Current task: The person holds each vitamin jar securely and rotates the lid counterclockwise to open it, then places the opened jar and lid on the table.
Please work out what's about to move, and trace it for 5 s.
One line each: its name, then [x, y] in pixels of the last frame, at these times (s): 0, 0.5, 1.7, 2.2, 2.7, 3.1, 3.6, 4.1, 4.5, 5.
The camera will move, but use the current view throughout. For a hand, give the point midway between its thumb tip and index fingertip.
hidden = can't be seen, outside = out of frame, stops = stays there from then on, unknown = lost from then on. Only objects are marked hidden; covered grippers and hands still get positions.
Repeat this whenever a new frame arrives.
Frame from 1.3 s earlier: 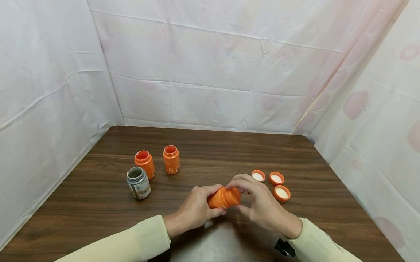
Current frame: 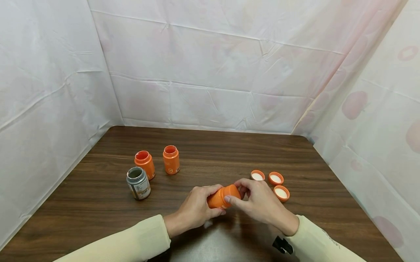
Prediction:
orange jar lid with white liner: [232, 194] [232, 194] [232, 194] [232, 194] [233, 195] [236, 193] [240, 192] [241, 193] [242, 192] [245, 192]
left hand: [226, 204] [226, 204] [226, 205] [226, 205] [227, 206] [225, 204] [223, 202] [221, 201] [219, 200] [217, 198]
right hand: [228, 196] [228, 198] [228, 196] [227, 198] [230, 199] [233, 197] [237, 196] [239, 196] [240, 195] [243, 196]

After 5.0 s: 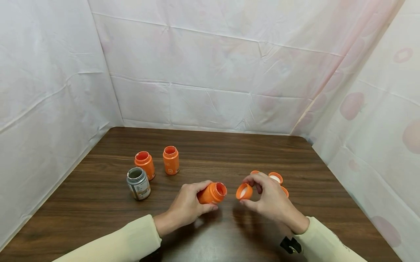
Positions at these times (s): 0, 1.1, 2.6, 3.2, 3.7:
orange vitamin jar: [211, 194] [199, 187] [182, 180] [175, 179] [173, 180]
orange jar lid with white liner: [244, 192] [259, 189] [259, 194] stops
left hand: [217, 198] [205, 190] [184, 180] [176, 179] [174, 180]
right hand: [242, 196] [259, 192] [258, 195] [252, 198] [250, 200]

